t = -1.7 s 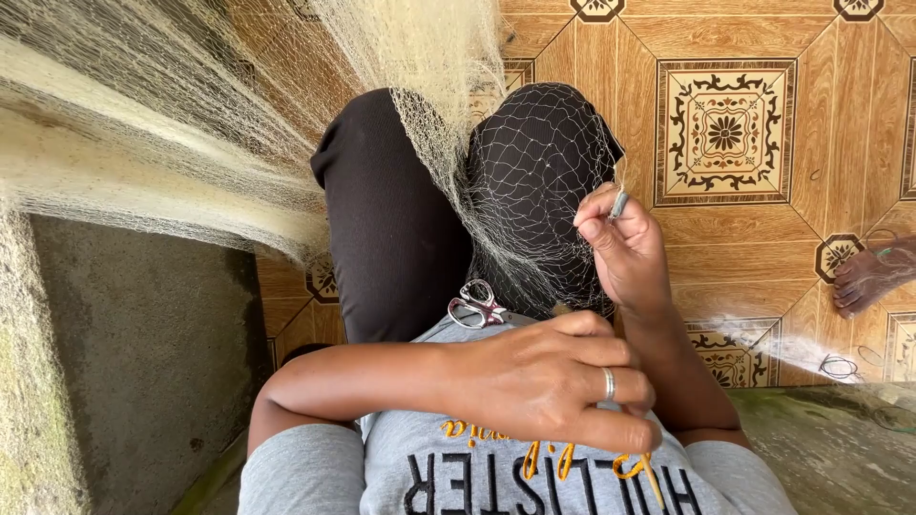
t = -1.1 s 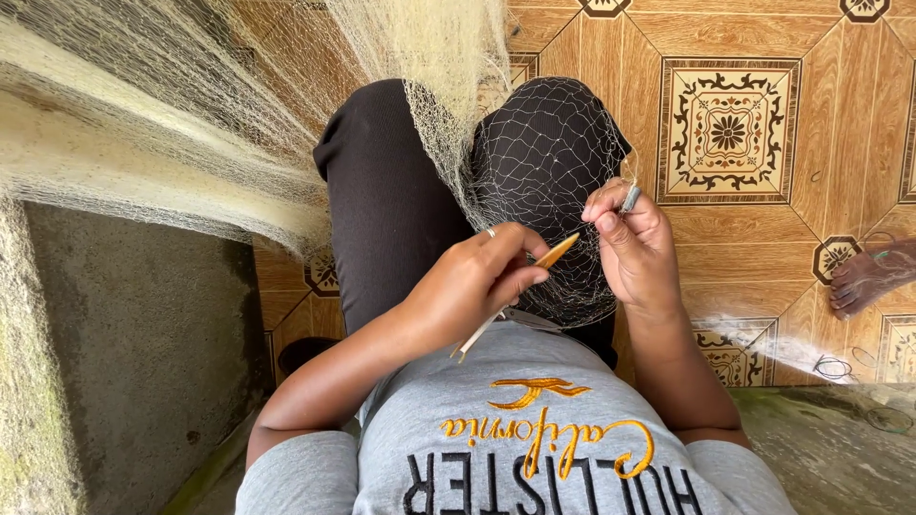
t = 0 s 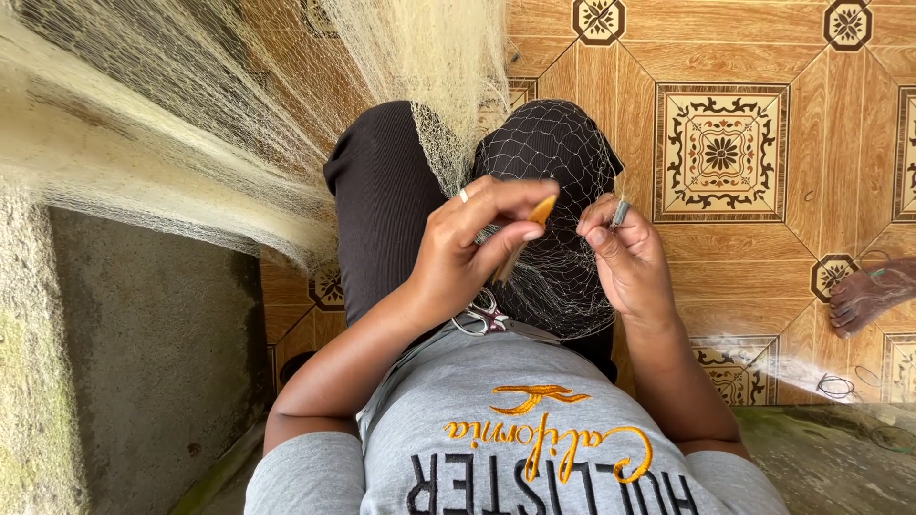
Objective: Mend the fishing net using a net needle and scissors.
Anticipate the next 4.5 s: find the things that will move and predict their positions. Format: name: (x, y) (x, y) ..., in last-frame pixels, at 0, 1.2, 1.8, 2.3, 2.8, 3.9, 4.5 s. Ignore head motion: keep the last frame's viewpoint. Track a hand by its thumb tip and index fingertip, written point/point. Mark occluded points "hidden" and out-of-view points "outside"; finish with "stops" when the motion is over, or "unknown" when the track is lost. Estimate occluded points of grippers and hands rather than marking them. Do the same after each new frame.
yellow wooden net needle: (527, 233) (538, 354) (523, 274) (518, 287) (515, 279) (515, 278) (512, 262)
left hand: (545, 225)/(548, 184) (573, 372)/(568, 362) (542, 275)/(546, 252) (561, 282)/(565, 266) (545, 270)/(557, 269) (544, 270)/(554, 269) (522, 258)/(534, 252)
right hand: (590, 229)/(586, 231) (584, 232)/(583, 234) (592, 225)/(575, 218) (596, 218)/(594, 213) (596, 208)/(585, 212) (596, 212)/(589, 215) (582, 230)/(576, 217)

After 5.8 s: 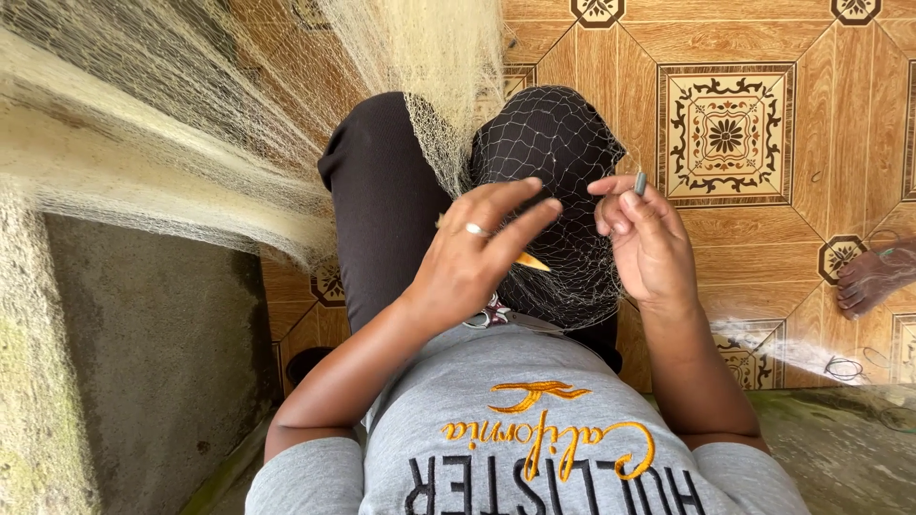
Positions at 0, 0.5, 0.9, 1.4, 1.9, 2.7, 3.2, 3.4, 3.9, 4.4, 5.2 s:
yellow wooden net needle: (498, 246) (507, 241) (498, 235) (512, 244) (462, 237) (513, 254) (538, 256) (542, 248) (512, 262) (522, 266) (477, 207)
pale yellow fishing net: (461, 172) (459, 159) (462, 152) (468, 148) (456, 152) stops
left hand: (524, 236)/(555, 207) (534, 245)/(560, 229) (528, 249)/(561, 228) (549, 262)/(570, 243) (493, 253)/(483, 188) (542, 270)/(541, 280) (556, 260)/(554, 237) (553, 245)/(557, 227) (536, 252)/(531, 254) (554, 261)/(539, 267) (505, 202)/(502, 198)
right hand: (628, 199)/(595, 186) (634, 197)/(610, 194) (631, 211)/(613, 208) (608, 234)/(594, 218) (599, 235)/(600, 224) (602, 234)/(602, 226) (590, 237)/(589, 224) (592, 242)/(590, 229) (588, 246)/(589, 235) (584, 245)/(582, 237) (618, 196)/(598, 181)

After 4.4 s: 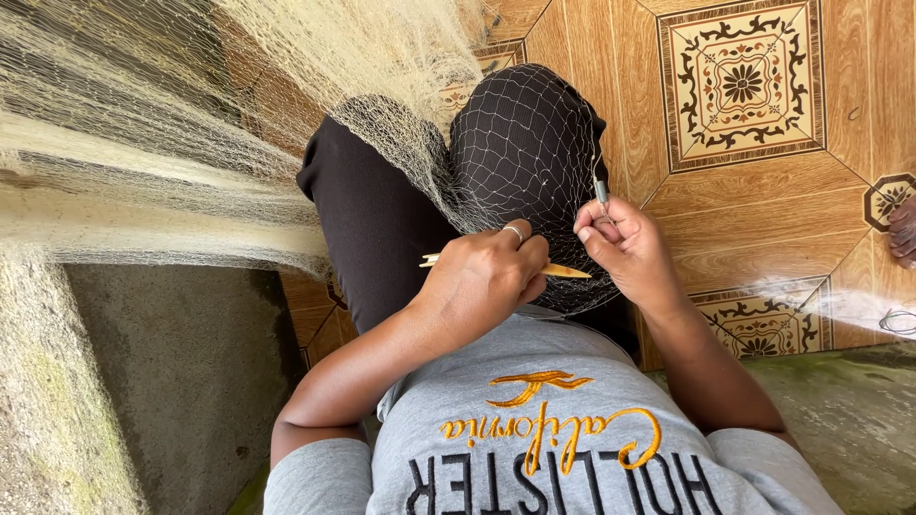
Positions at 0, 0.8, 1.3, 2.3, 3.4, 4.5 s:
yellow wooden net needle: (505, 266) (448, 214) (416, 275) (453, 295) (497, 248) (457, 302)
scissors with white and maroon handles: (494, 307) (494, 307) (494, 307) (502, 303) (521, 252) (482, 299)
left hand: (538, 257)/(523, 266) (475, 205)/(472, 201) (441, 266)/(460, 270) (469, 284)/(473, 290) (507, 283)/(522, 242) (461, 337)/(493, 318)
right hand: (575, 234)/(572, 225) (602, 181)/(581, 166) (564, 200)/(604, 164) (572, 200)/(570, 201) (583, 216)/(580, 217) (579, 232)/(575, 203)

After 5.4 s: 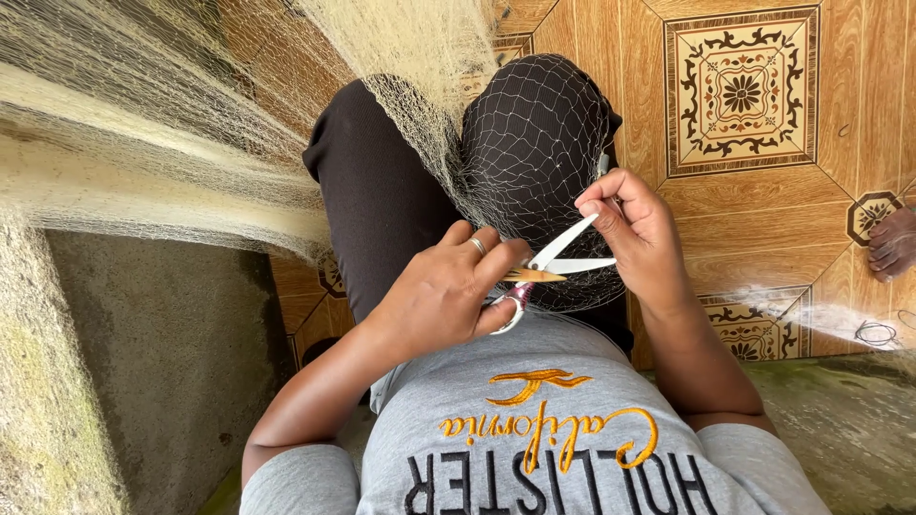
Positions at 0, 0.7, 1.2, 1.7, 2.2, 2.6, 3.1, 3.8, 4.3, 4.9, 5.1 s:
yellow wooden net needle: (510, 275) (509, 246) (508, 248) (506, 247) (488, 277) (484, 306) (532, 201) (589, 186) (540, 213) (470, 148) (476, 163)
scissors with white and maroon handles: (530, 275) (529, 235) (528, 234) (526, 235) (520, 263) (501, 300) (486, 315) stops
pale yellow fishing net: (451, 143) (451, 143) (451, 143) (450, 143) (449, 144) (447, 147) (446, 149) (447, 148) (441, 152) (428, 136) (424, 136)
left hand: (522, 300)/(526, 249) (518, 259)/(511, 223) (520, 256)/(517, 223) (516, 255)/(521, 220) (518, 281)/(519, 245) (473, 306)/(488, 294) (525, 225)/(524, 247) (428, 345)/(461, 292) (539, 269)/(531, 198) (468, 171)/(480, 170) (467, 187)/(479, 186)
right hand: (588, 197)/(578, 204) (569, 203)/(564, 207) (559, 213)/(560, 212) (557, 213)/(558, 214) (566, 207)/(561, 210) (603, 183)/(599, 162) (582, 208)/(572, 190) (627, 158)/(631, 151) (549, 207)/(554, 202) (577, 215)/(624, 161) (577, 216)/(571, 160)

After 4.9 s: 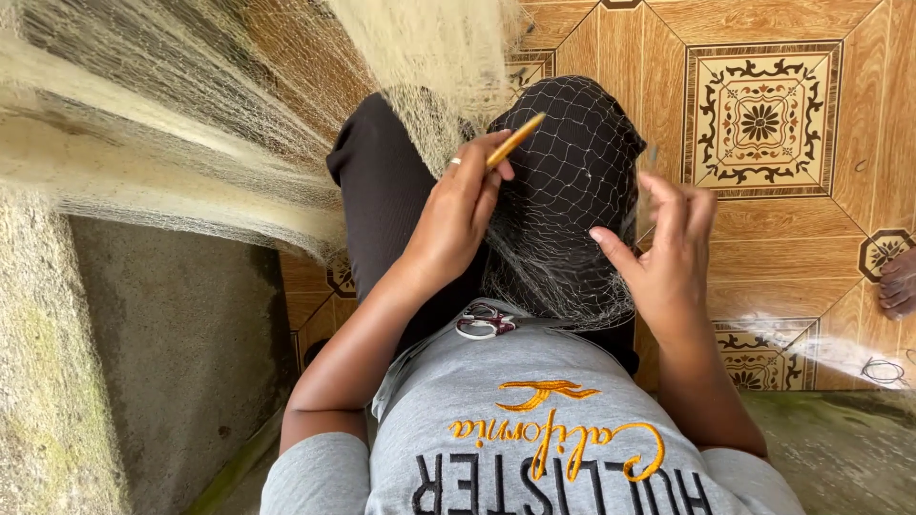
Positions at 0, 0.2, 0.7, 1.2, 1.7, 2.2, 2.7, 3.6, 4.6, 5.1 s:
yellow wooden net needle: (498, 154) (502, 170) (494, 178) (483, 188) (557, 163) (559, 152) (544, 171) (504, 319) (497, 231) (502, 227)
scissors with white and maroon handles: (501, 322) (501, 322) (501, 322) (501, 322) (501, 322) (501, 322) (501, 322) (497, 322) (513, 207) (515, 204)
pale yellow fishing net: (458, 140) (454, 141) (447, 144) (437, 150) (458, 127) (457, 132) (455, 136) (464, 154) (457, 149) (456, 149)
left hand: (495, 177)/(506, 177) (492, 193)/(504, 192) (477, 198)/(492, 196) (471, 214)/(488, 201) (555, 161)/(557, 151) (554, 151)/(549, 149) (547, 175)/(540, 171) (472, 311)/(475, 318) (504, 237)/(500, 193) (502, 230)/(497, 197)
right hand: (597, 227)/(647, 178) (596, 229)/(597, 174) (533, 260)/(523, 256) (510, 250)/(520, 245) (507, 249)/(513, 230) (506, 248)/(514, 231) (532, 255)/(542, 216) (553, 155)/(549, 165) (561, 158)/(558, 171) (560, 162)/(561, 171)

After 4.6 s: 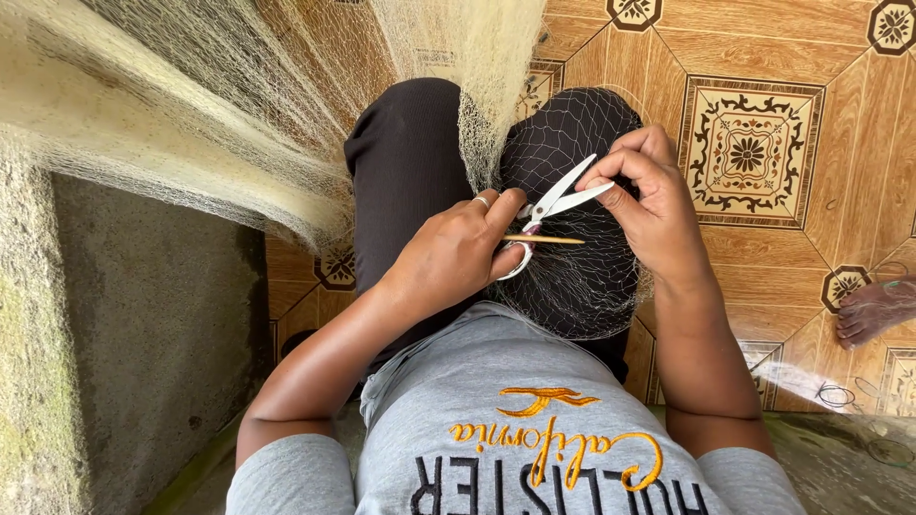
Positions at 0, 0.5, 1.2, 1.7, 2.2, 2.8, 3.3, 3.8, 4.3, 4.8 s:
yellow wooden net needle: (515, 239) (520, 236) (516, 236) (485, 307) (498, 332) (559, 191) (506, 214) (496, 220) (500, 229) (552, 261)
scissors with white and maroon handles: (535, 217) (536, 214) (533, 213) (508, 286) (498, 325) (507, 321) stops
pale yellow fishing net: (487, 154) (486, 155) (486, 154) (487, 157) (487, 156) (499, 133) (476, 139) (463, 148) (464, 147) (489, 142)
left hand: (522, 245)/(521, 202) (519, 239)/(518, 205) (504, 243)/(515, 210) (495, 315)/(492, 272) (473, 318)/(483, 314) (541, 197)/(593, 162) (496, 225)/(530, 172) (494, 230)/(522, 183) (500, 238)/(523, 196) (549, 275)/(546, 228)
right hand: (591, 174)/(584, 186) (589, 178)/(587, 187) (589, 176)/(590, 185) (592, 175)/(582, 180) (560, 212)/(641, 149) (554, 253)/(545, 225) (544, 265)/(539, 231) (547, 269)/(548, 259) (556, 260)/(539, 211) (537, 263)/(529, 206)

